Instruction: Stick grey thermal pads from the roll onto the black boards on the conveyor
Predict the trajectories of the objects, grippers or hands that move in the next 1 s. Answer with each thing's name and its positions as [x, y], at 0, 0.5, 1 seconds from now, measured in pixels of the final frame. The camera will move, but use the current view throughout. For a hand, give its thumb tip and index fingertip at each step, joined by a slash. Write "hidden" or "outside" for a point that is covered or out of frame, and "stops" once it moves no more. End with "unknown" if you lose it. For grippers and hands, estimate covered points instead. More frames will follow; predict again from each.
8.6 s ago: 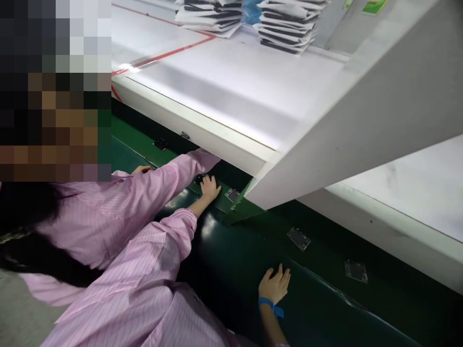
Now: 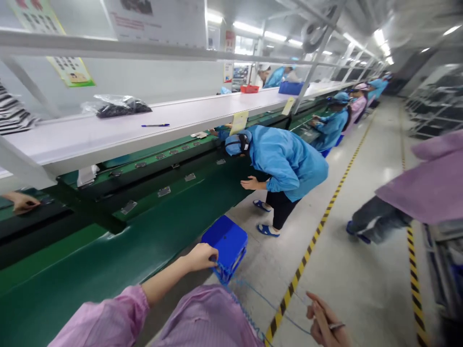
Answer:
blue anti-static wrist strap with coiled cord: [242, 304] [220, 257] [224, 240]
metal tweezers: [335, 326] [292, 326] [258, 313]
left hand: [214, 266]/[214, 264] [219, 236]/[221, 240] [236, 229]/[227, 239]
right hand: [311, 301]/[301, 292] [275, 310]/[271, 300] [246, 302]/[243, 307]

